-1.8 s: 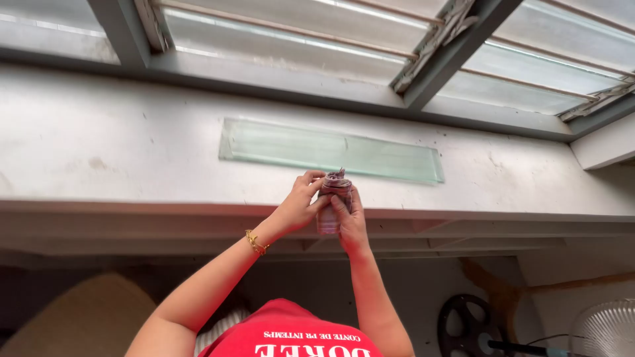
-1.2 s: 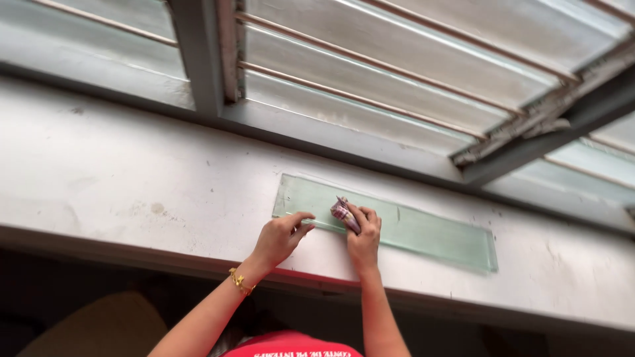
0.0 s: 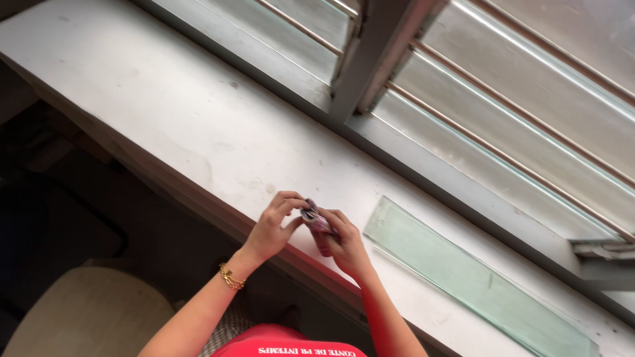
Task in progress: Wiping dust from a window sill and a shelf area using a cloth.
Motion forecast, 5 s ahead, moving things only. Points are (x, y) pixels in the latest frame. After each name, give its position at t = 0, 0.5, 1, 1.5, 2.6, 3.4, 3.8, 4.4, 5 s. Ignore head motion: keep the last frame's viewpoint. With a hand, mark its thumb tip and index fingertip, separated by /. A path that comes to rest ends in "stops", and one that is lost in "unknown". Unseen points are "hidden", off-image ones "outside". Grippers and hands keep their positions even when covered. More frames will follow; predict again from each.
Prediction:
purple plaid cloth: (317, 224) (312, 178) (193, 58) (163, 3) (174, 8) (272, 72) (219, 30) (309, 80) (327, 102)
left hand: (303, 220)/(308, 204) (267, 168)/(269, 163) (172, 87)/(176, 81) (104, 28)/(108, 25) (113, 13)/(118, 12) (191, 55)/(201, 33) (198, 64)/(214, 39) (247, 83)/(265, 62) (262, 107)/(286, 82)
right hand: (326, 233)/(317, 208) (321, 183)/(316, 166) (208, 57)/(192, 48) (177, 13)/(160, 5) (183, 18)/(168, 4) (275, 79)/(268, 65) (234, 43)/(213, 21) (316, 86)/(305, 72) (332, 116)/(329, 99)

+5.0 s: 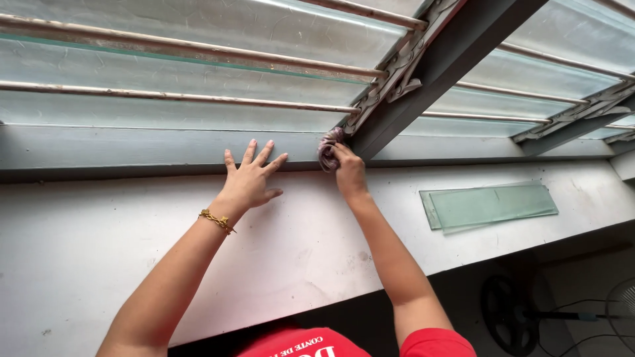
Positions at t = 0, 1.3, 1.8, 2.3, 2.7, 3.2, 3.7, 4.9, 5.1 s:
purple plaid cloth: (331, 150) (312, 148) (195, 145) (347, 175) (308, 162) (316, 175) (378, 212) (188, 184) (67, 175)
left hand: (280, 194)/(285, 155) (267, 183)/(267, 152) (228, 170)/(224, 154) (247, 177)/(251, 165) (256, 195)/(255, 178) (311, 211)/(300, 185) (368, 220)/(363, 202) outside outside
right hand: (345, 159)/(332, 146) (327, 151)/(307, 143) (196, 168)/(182, 154) (353, 175)/(345, 167) (323, 167)/(307, 159) (339, 178)/(322, 167) (381, 203)/(372, 195) (203, 186)/(183, 184) (93, 170)/(57, 167)

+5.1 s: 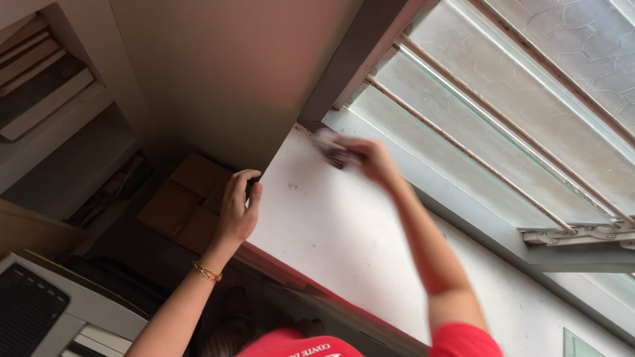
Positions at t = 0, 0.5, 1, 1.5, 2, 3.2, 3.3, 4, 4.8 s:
purple plaid cloth: (334, 149) (338, 202) (303, 150) (290, 207) (306, 237) outside outside outside outside
left hand: (261, 186)/(259, 172) (261, 180)/(259, 172) (254, 180)/(255, 174) (227, 171)/(246, 170) (282, 193)/(277, 184) outside outside outside outside
right hand: (347, 154)/(336, 142) (359, 207)/(343, 200) (305, 163)/(305, 145) (301, 214)/(289, 215) (317, 259)/(293, 240) outside outside outside outside

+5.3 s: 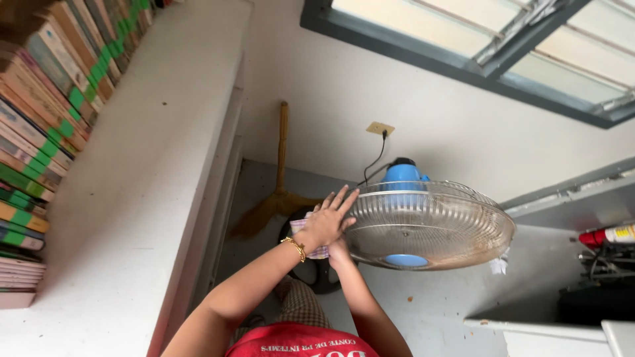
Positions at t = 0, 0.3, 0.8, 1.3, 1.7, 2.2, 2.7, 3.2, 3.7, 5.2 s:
purple plaid cloth: (309, 239) (317, 212) (285, 63) (248, 23) outside outside (229, 13) (223, 56) (243, 61) (215, 8)
left hand: (355, 219)/(357, 190) (318, 194)/(316, 175) (224, 122)/(221, 109) (210, 90)/(213, 85) (218, 79)/(203, 66) (211, 75)/(196, 65) (212, 75)/(197, 67) (212, 74)/(198, 67) (211, 74)/(197, 66) (216, 73)/(194, 42)
right hand: (330, 227)/(324, 222) (322, 202)/(322, 201) (284, 61)/(286, 53) (250, 41)/(241, 25) (261, 13)/(256, 3) outside (248, 14)/(236, 9) (242, 53)/(224, 48) (257, 67)/(243, 53) outside/(208, 4)

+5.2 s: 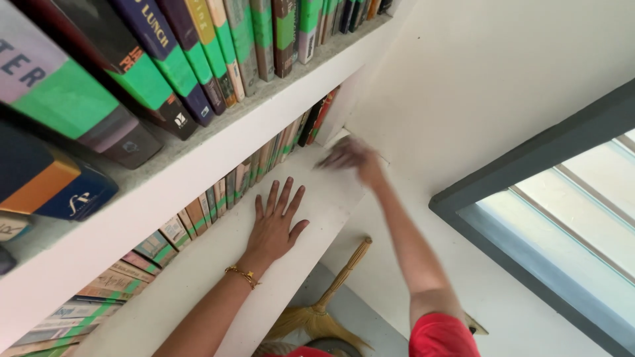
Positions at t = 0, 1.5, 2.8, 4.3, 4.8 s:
purple plaid cloth: (342, 155) (335, 157) (364, 167) (240, 202) (196, 243)
left hand: (307, 222)/(302, 187) (244, 271)/(239, 241) (242, 260)/(243, 242) (150, 318)/(147, 298) (131, 332)/(127, 313)
right hand: (352, 146)/(337, 149) (328, 152)/(327, 144) (374, 158)/(366, 167) (258, 206)/(256, 201) (176, 265)/(173, 239)

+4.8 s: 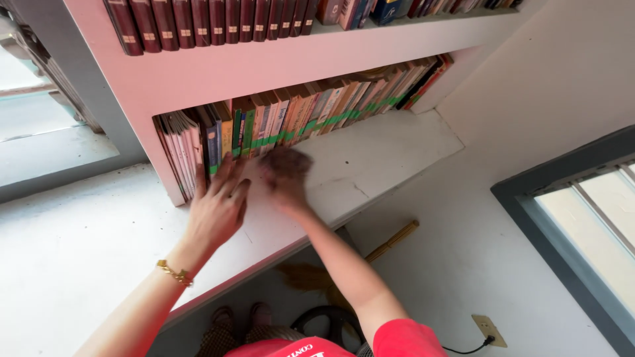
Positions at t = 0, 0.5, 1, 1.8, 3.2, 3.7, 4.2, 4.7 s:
purple plaid cloth: (286, 166) (394, 161) (358, 155) (309, 186) (242, 180) (350, 161) (274, 203) (220, 246)
left hand: (241, 194)/(243, 180) (252, 235)/(256, 216) (267, 225)/(271, 203) (227, 269)/(234, 249) (199, 281)/(179, 243) (194, 279)/(175, 241) (196, 290)/(185, 252) (184, 292)/(171, 258)
right hand: (267, 176)/(270, 156) (381, 164)/(393, 150) (375, 156)/(370, 154) (304, 194)/(322, 177) (245, 189)/(245, 180) (341, 163)/(356, 149) (295, 201)/(294, 196) (221, 250)/(231, 231)

